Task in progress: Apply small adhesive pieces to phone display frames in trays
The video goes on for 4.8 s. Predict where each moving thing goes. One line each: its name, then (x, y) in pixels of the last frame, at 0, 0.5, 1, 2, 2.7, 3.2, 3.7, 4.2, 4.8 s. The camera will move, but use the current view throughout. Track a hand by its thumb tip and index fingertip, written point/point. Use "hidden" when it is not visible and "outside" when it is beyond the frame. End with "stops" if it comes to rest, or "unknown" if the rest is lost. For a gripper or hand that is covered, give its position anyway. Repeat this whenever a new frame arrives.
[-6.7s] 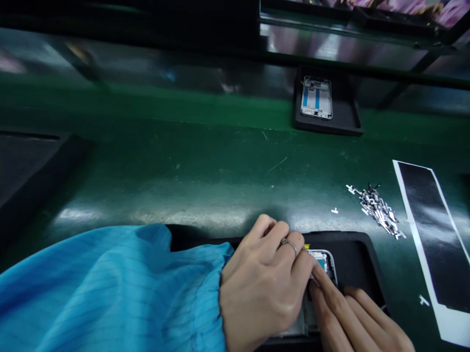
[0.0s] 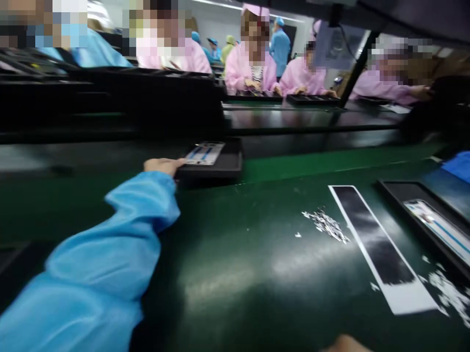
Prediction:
black foam tray with phone display frame: hidden (192, 273) (258, 313) (290, 245) stops
black tweezers: hidden hidden (381, 255) (419, 259) outside outside outside outside outside

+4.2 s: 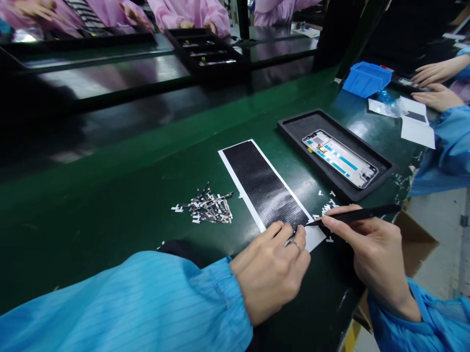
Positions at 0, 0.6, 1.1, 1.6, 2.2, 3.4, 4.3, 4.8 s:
black tweezers: (354, 215) (368, 219) (361, 230) (360, 231) (358, 229) (347, 287) outside hidden
small black adhesive strip: hidden hidden (292, 241) (291, 242) (292, 243) (288, 258) outside outside
left hand: (297, 253)/(302, 251) (294, 250)/(303, 256) (285, 249)/(303, 244) (283, 251)/(304, 245) (284, 250)/(304, 246) (294, 272)/(285, 268) outside outside
right hand: (325, 216)/(326, 220) (340, 215)/(340, 217) (328, 234)/(326, 230) (326, 232)/(322, 230) (323, 232)/(322, 230) (306, 280)/(299, 298) outside outside

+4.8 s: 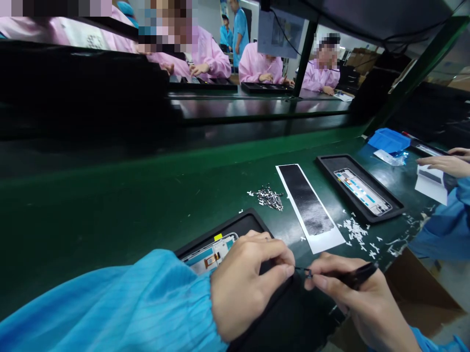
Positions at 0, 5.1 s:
left hand: (290, 264)/(294, 283) (198, 243)/(209, 260)
right hand: (312, 275)/(305, 283) (228, 267)/(226, 266)

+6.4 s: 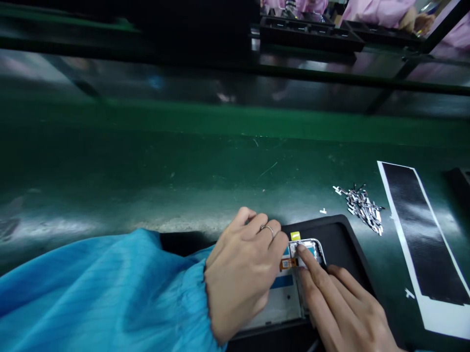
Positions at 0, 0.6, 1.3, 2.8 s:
left hand: (278, 244)/(280, 253) (273, 241)/(276, 257) (268, 244)/(279, 257) (272, 238)/(266, 253)
right hand: (320, 301)/(296, 275) (330, 302)/(297, 274) (316, 292)/(289, 271) unknown

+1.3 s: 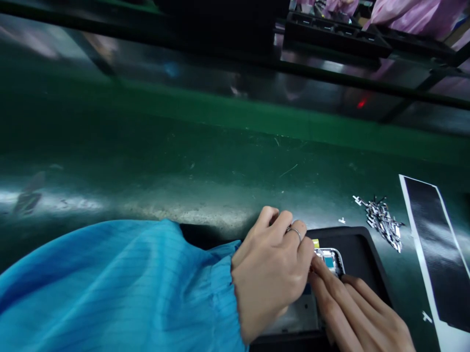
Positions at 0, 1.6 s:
left hand: (290, 249)/(297, 263) (291, 243)/(284, 258)

